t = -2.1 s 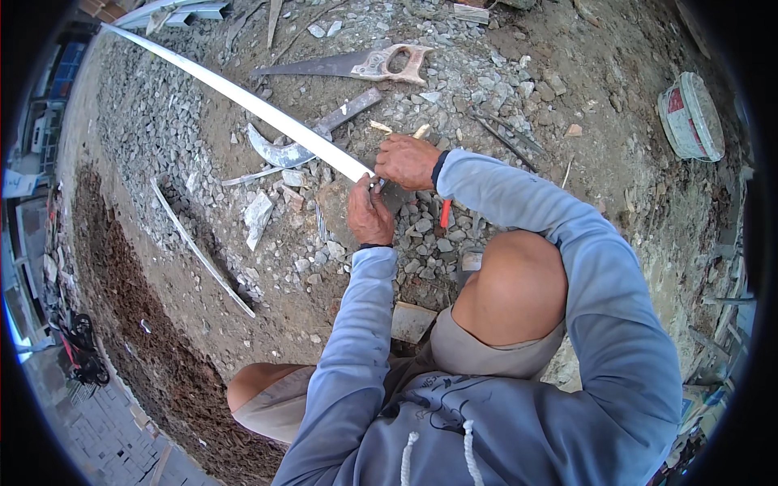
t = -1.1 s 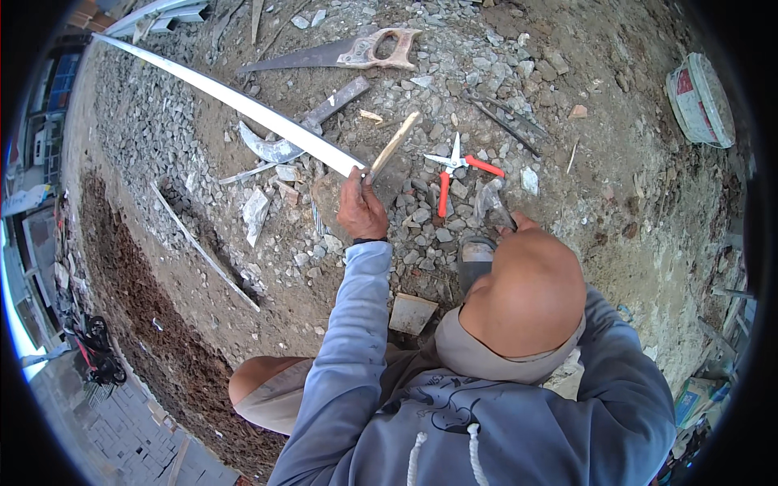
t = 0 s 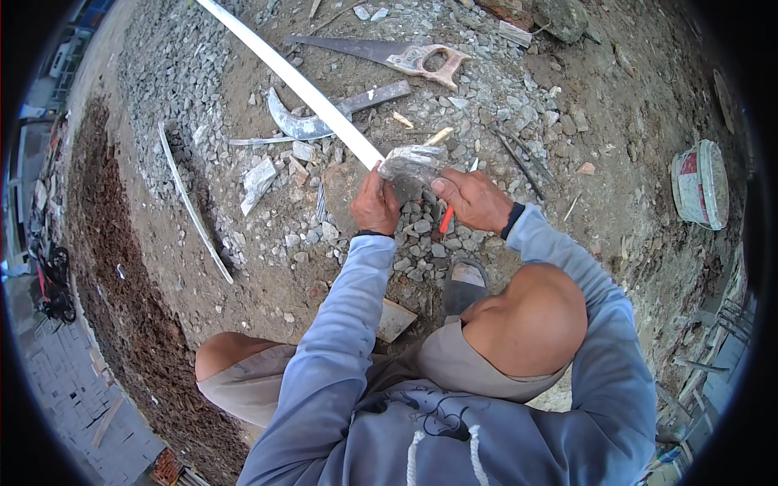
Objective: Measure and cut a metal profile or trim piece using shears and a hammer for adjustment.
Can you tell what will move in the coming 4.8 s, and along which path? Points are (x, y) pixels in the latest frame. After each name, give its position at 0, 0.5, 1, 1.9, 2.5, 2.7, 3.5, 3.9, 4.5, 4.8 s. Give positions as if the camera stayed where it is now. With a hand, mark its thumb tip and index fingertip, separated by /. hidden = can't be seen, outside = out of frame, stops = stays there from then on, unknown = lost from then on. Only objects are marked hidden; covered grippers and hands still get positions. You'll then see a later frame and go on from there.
long white metal profile with wooden end piece: (295, 81) (294, 84) (298, 86) (295, 88) (303, 92) (308, 95) stops
claw hammer with wooden handle: (428, 177) (426, 178) (462, 196) (465, 218) (489, 255) (489, 255) (489, 255) (489, 255) (489, 255) (465, 217)
left hand: (388, 179)/(385, 169) (387, 178)/(383, 171) (396, 184)/(389, 168) (391, 182)/(388, 164) (389, 185)/(389, 162) (391, 186)/(389, 164) (395, 183)/(392, 161) (395, 181)/(395, 154) stops
right hand: (434, 187)/(439, 185) (434, 185)/(443, 186) (462, 205)/(466, 210) (459, 231)/(473, 236) (413, 198)/(408, 191) (419, 193)/(415, 183) (399, 170)/(398, 162) (403, 182)/(395, 175) (405, 183)/(393, 169) (467, 222)/(476, 204)

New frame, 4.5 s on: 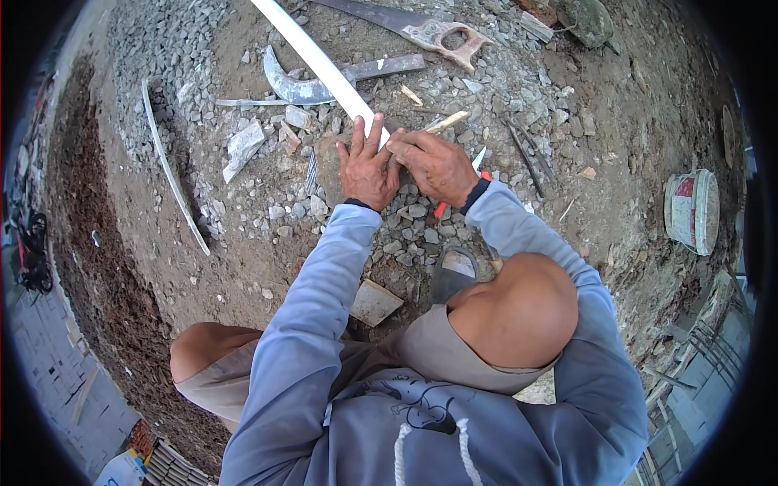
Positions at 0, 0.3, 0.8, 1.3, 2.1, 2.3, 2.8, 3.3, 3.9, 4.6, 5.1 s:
claw hammer with wooden handle: (492, 255) (467, 205) (482, 171) (467, 148) (465, 169) (468, 164) (487, 183) (480, 166) (458, 163) (445, 166) (442, 163)
left hand: (400, 155)/(403, 132) (399, 153)/(403, 134) (398, 154)/(400, 135) (399, 154)/(401, 137) (395, 160)/(395, 126) (397, 160)/(395, 125) (394, 161)/(395, 128) (394, 164)/(397, 131) (397, 163)/(392, 122) stops
right hand: (411, 164)/(401, 147) (465, 209)/(477, 192) (471, 200)/(468, 181) (451, 166)/(465, 144) (460, 188)/(471, 171) (462, 180)/(472, 165) (487, 191)/(489, 178) (481, 171)/(477, 161) (463, 184)/(458, 164) (456, 189)/(458, 165) (446, 180)/(458, 167)

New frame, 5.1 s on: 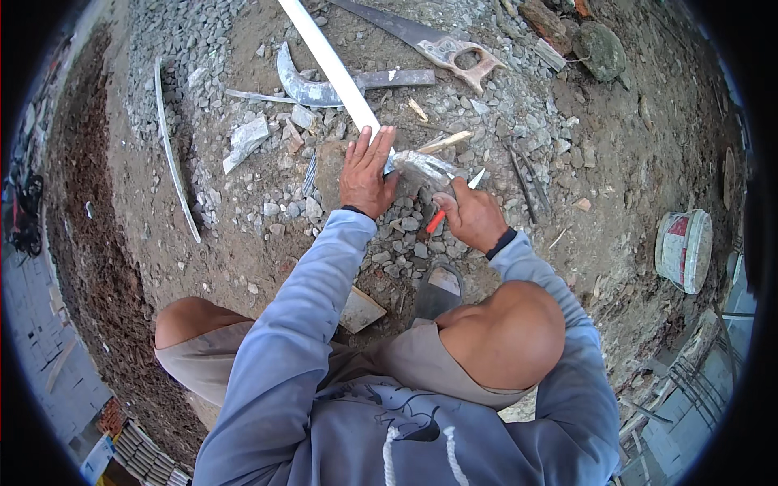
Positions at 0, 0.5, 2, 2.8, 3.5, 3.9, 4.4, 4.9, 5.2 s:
long white metal profile with wooden end piece: (332, 66) (336, 70) (333, 62) (332, 62) (332, 62) (329, 55) (331, 37) (319, 6) (291, 5)
claw hammer with wooden handle: (440, 180) (445, 178) (442, 178) (455, 193) (442, 182) (498, 218) (488, 248) hidden hidden
left hand: (395, 172)/(394, 130) (397, 171)/(394, 128) (396, 170)/(390, 126) (392, 172)/(385, 126) (395, 177)/(389, 130) (401, 168)/(381, 121) (382, 99)/(346, 90) (332, 66)/(379, 63) (333, 66)/(372, 43)
right hand: (442, 197)/(456, 185) (447, 193)/(460, 186) (441, 199)/(460, 194) (450, 202)/(459, 191) (440, 201)/(460, 198) (495, 227)/(491, 242) (478, 264)/(480, 270) (488, 217)/(488, 212) (462, 182)/(463, 158)

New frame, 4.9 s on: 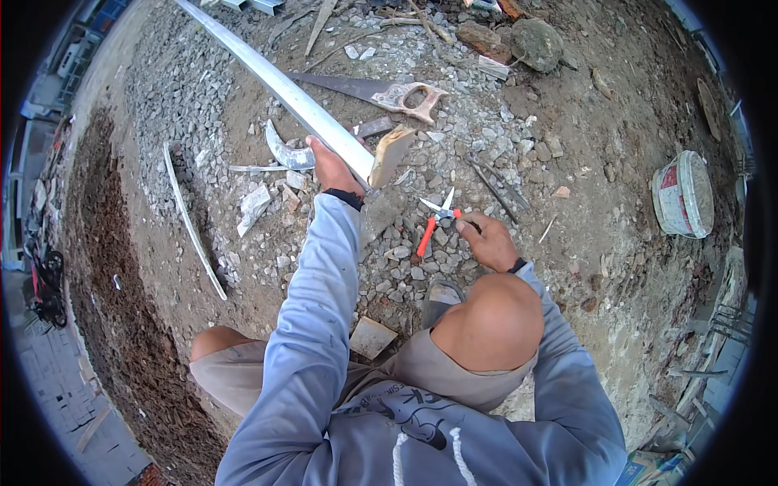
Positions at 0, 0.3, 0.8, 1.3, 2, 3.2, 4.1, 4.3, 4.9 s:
long white metal profile with wooden end piece: (286, 91) (263, 98) (257, 82) (244, 71) (298, 74) (353, 94) (352, 92) (355, 89) (360, 86)
claw hammer with wooden handle: hidden hidden hidden hidden hidden (486, 255) (522, 201) (563, 217) (560, 216)
left hand: (306, 136)/(342, 125) (304, 137)/(326, 113) (282, 139)/(337, 113) (299, 141)/(349, 125) (368, 116)/(392, 132) (406, 128)/(423, 132) (399, 126)/(429, 139) stops
right hand: (462, 227)/(464, 224) (413, 198)/(413, 181) (381, 210)/(373, 167) (376, 215)/(392, 174) (424, 178)/(429, 175) (489, 268)/(497, 271) (524, 215)/(524, 211) (560, 226)/(544, 217) (568, 236)/(555, 221)

